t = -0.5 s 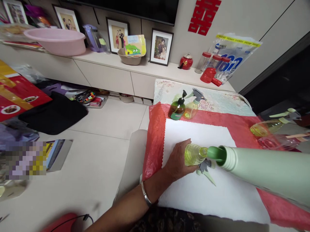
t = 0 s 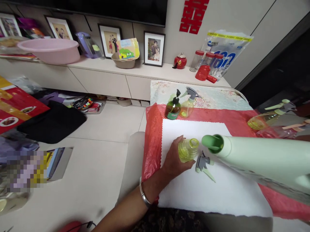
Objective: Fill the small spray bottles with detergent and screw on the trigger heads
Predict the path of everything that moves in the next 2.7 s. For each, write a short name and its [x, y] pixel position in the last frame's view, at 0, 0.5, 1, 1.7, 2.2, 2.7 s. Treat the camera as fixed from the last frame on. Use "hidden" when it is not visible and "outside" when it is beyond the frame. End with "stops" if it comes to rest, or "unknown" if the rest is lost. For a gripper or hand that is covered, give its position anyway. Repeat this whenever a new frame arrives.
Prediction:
pale green detergent jug: hidden [276, 118] [218, 120] stops
grey and green trigger spray head: [203, 164] [203, 164] [203, 164] [205, 165] [254, 163] outside

